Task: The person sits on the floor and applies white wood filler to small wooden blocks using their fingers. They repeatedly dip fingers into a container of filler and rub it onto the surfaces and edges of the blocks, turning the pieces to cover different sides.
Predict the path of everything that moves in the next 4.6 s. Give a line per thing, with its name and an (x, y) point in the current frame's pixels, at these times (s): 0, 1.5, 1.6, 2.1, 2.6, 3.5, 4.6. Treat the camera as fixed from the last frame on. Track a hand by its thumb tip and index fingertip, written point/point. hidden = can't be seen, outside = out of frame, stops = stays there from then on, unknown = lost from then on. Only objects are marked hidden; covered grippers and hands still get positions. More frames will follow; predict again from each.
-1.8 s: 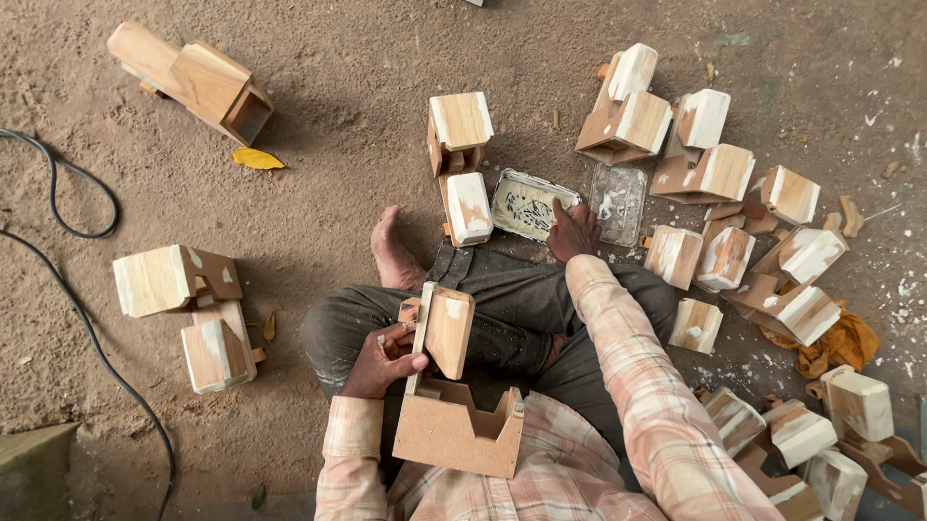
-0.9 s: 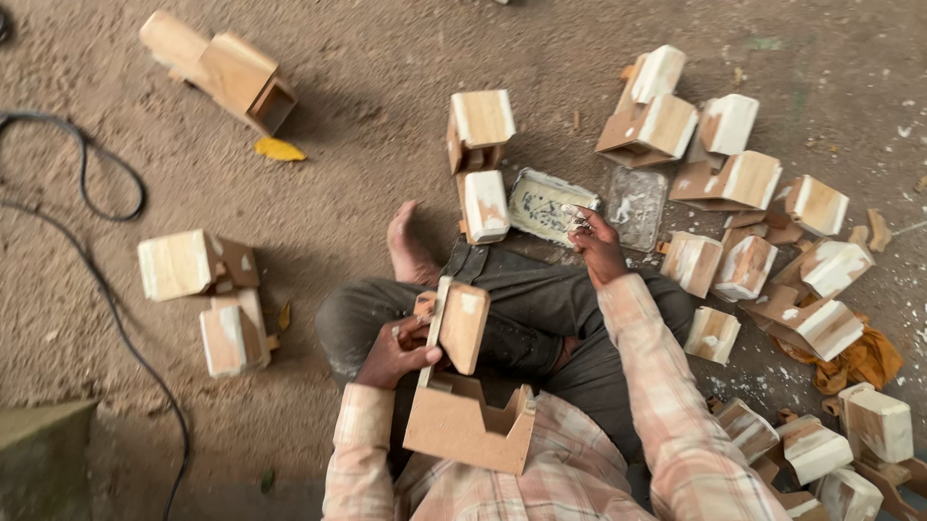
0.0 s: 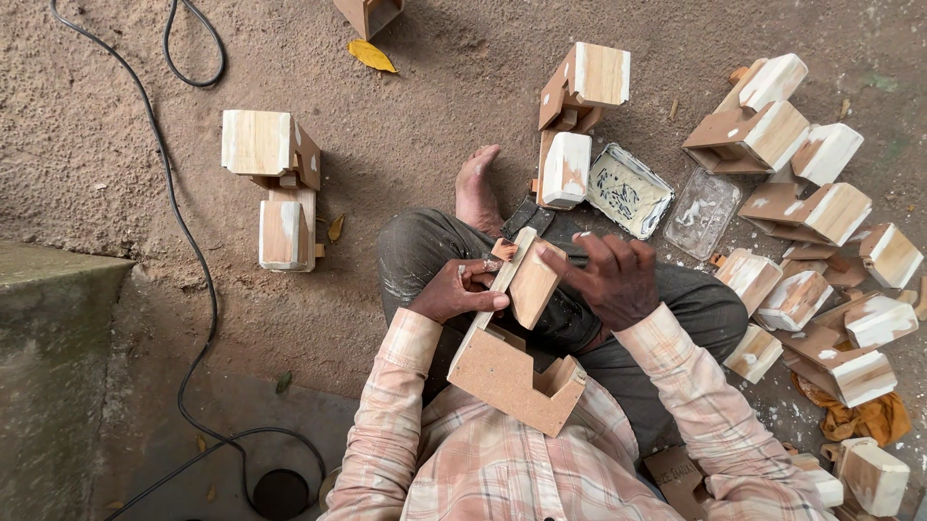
right hand: (588, 252)/(544, 250) (600, 265)/(557, 257) (606, 258)/(570, 248) (589, 267)/(549, 260) (594, 270)/(556, 264) (605, 267)/(586, 244) (621, 238)/(625, 217)

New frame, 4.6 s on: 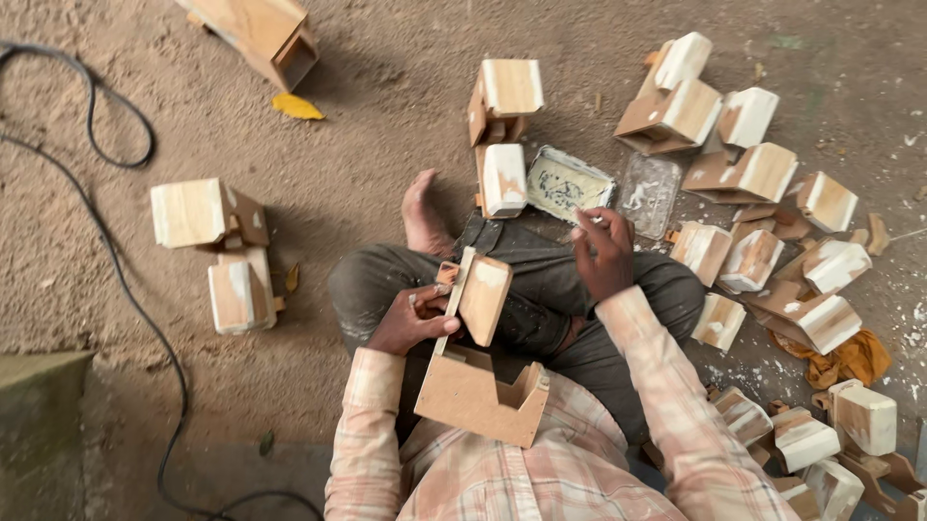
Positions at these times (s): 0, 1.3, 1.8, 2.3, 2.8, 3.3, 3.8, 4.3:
right hand: (574, 233)/(574, 213) (534, 213)/(529, 195) (532, 298)/(517, 287) (527, 294)/(498, 284) (527, 298)/(487, 289) (530, 283)/(489, 276) (539, 289)/(495, 280) (536, 297)/(490, 289)

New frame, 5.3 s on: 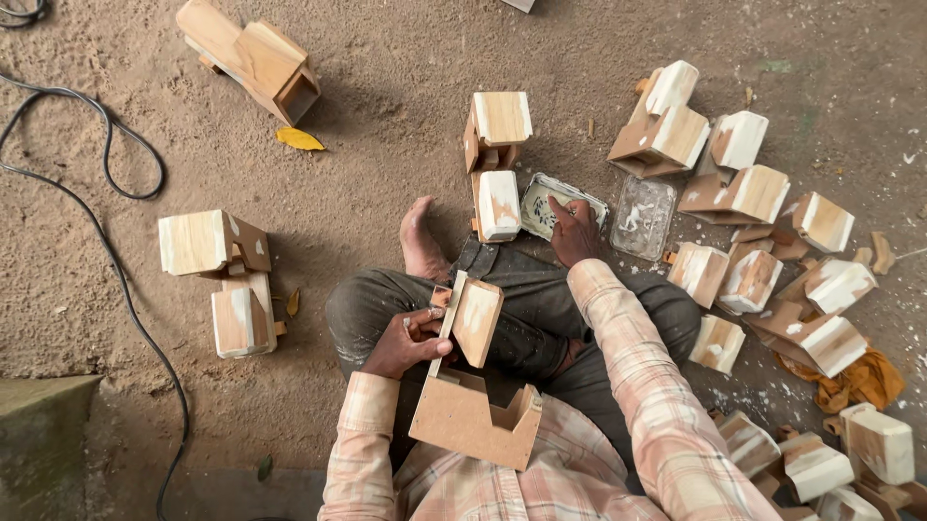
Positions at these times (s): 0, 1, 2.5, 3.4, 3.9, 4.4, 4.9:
right hand: (557, 221)/(545, 194) (539, 229)/(539, 202) (537, 320)/(502, 312) (535, 307)/(500, 305) (534, 305)/(495, 307) (549, 298)/(511, 284) (539, 281)/(497, 267)

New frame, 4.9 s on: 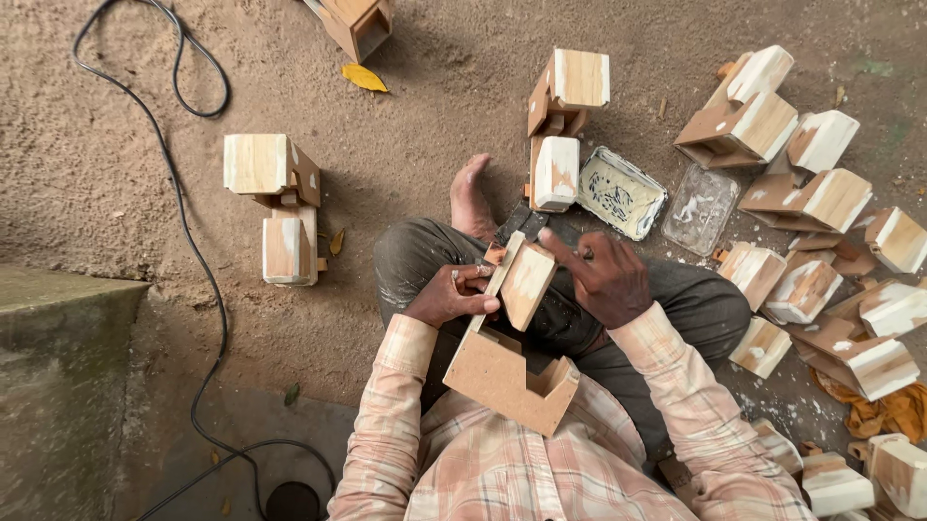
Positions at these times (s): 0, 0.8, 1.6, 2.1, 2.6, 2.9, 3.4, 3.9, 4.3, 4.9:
wooden toy truck body: (510, 339) (513, 335) (488, 309) (459, 315) (459, 319) (458, 326) (458, 323) (451, 317) (452, 321) (430, 317)
left hand: (493, 305)/(503, 280) (497, 301)/(507, 272) (459, 265)/(483, 265) (429, 263)/(478, 249) (438, 264)/(484, 259) (437, 271)/(482, 265) (440, 272)/(478, 261) (434, 270)/(473, 265) (434, 264)/(477, 262) (418, 255)/(470, 244)
right hand: (584, 259)/(545, 238) (537, 336)/(516, 320) (582, 299)/(601, 268) (511, 304)/(583, 235) (485, 257)/(572, 179) (464, 302)/(548, 209) (484, 252)/(582, 181) (451, 298)/(537, 201) (501, 227)/(594, 176) (569, 259)/(618, 221)

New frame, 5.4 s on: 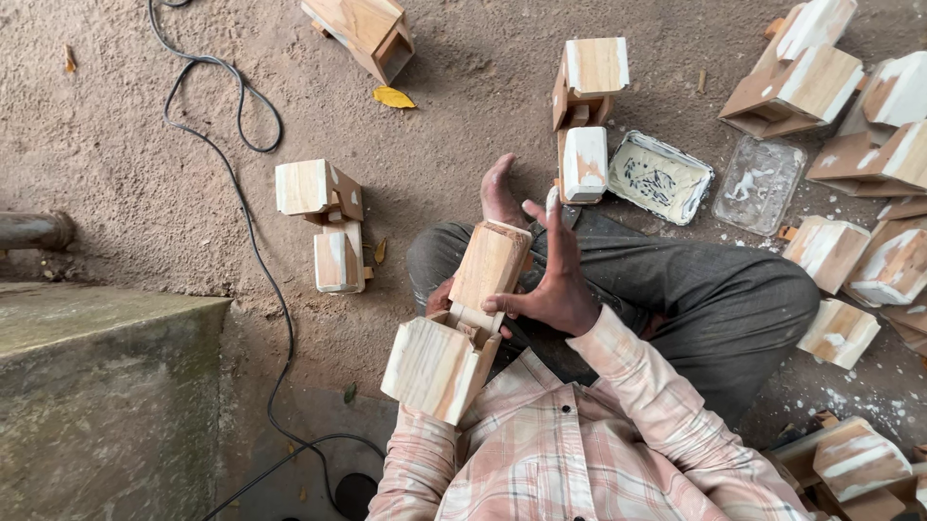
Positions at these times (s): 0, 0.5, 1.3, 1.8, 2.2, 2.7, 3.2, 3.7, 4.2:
wooden toy truck body: (462, 324) (459, 324) (442, 334) (442, 335) (445, 318) (473, 317) (492, 309) (503, 299) (505, 293)
left hand: (529, 157)/(512, 134) (499, 153)/(516, 134) (496, 164)/(505, 148) (506, 170)/(509, 153) (510, 177)/(508, 148) (487, 279)/(509, 270) (489, 295)/(508, 286) stops
right hand: (488, 308)/(560, 197) (549, 225)/(603, 172) (633, 198)/(632, 166) (598, 209)/(613, 186) (622, 214)/(628, 183) (555, 352)/(557, 288) (537, 367)/(529, 313) (540, 376)/(532, 313) (541, 380)/(531, 314)

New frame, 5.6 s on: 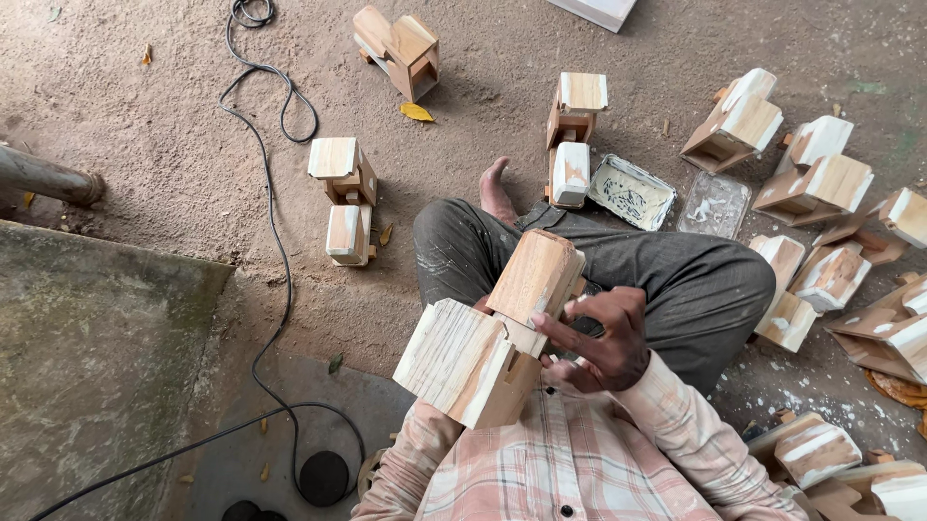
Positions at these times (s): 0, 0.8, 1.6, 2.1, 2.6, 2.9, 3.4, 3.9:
wooden toy truck body: (495, 330) (464, 349) (451, 363) (451, 363) (459, 350) (464, 358) (468, 355) (474, 353)
left hand: (476, 320)/(492, 312) (495, 161)/(505, 152) (485, 190)/(495, 182) (484, 190)/(494, 181) (479, 211)/(493, 200) (475, 346)/(496, 345) (480, 345)/(500, 345) (486, 343)/(505, 342)
right hand: (544, 378)/(533, 324) (633, 232)/(644, 206) (574, 254)/(592, 225) (577, 251)/(589, 230) (585, 295)/(585, 260) (559, 312)/(550, 287) (566, 306)/(556, 278) (582, 289)/(563, 261)

